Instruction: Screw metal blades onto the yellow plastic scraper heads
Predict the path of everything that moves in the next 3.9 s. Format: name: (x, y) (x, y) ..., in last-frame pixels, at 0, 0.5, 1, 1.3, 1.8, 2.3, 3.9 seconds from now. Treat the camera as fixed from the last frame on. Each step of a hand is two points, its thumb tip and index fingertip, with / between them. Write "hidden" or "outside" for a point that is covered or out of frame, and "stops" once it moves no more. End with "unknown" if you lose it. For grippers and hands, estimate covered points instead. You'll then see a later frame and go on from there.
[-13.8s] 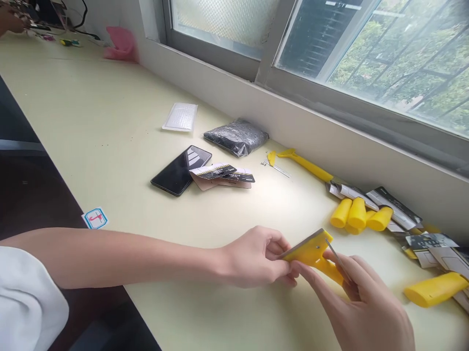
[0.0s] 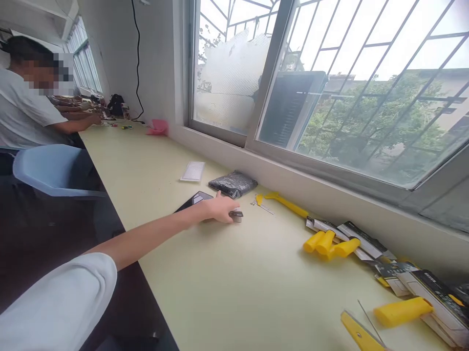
yellow plastic scraper with metal blade: hidden hidden (401, 345) (392, 339) (364, 332) (364, 328) (307, 342)
black and white cardboard packaging sleeve: (232, 212) (288, 252) (317, 318) (326, 294) (303, 293) (314, 295) outside
left hand: (237, 226)/(239, 219) (299, 256)/(297, 232) (331, 284)/(314, 271) (326, 273)/(324, 271) (303, 255)/(302, 262) (319, 273)/(304, 271) outside

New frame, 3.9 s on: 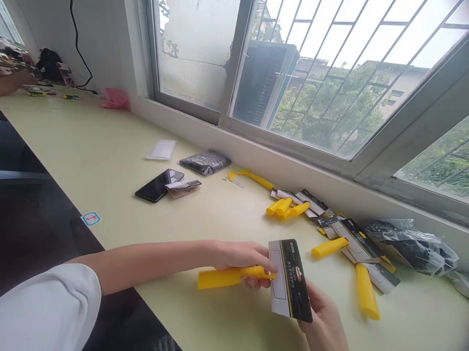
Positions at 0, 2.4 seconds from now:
yellow plastic scraper with metal blade: (253, 274) (306, 221)
left hand: (285, 274)/(276, 280) (187, 189)/(189, 186)

